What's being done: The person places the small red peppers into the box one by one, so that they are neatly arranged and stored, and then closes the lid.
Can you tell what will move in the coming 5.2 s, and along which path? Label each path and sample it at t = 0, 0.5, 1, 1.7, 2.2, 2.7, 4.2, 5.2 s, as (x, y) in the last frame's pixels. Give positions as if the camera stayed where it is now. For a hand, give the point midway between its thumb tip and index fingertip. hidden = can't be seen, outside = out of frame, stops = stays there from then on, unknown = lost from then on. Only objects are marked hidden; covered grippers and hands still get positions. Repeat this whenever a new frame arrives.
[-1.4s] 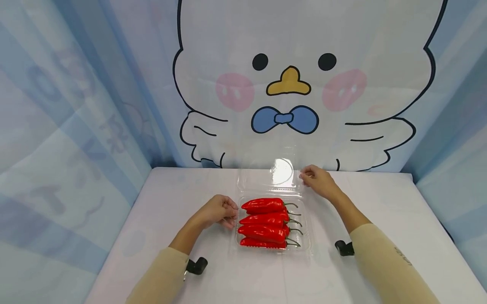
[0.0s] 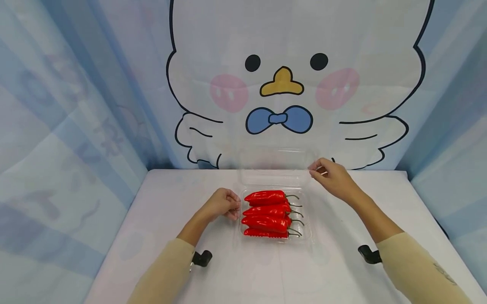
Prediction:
clear plastic clamshell box lid: (274, 165) (277, 173) (275, 188) (275, 203) stops
left hand: (242, 203) (242, 199) (242, 195) (240, 198) (242, 216) (241, 223) stops
right hand: (311, 172) (315, 180) (316, 193) (313, 207) (314, 212) (315, 225) (314, 233) (315, 230)

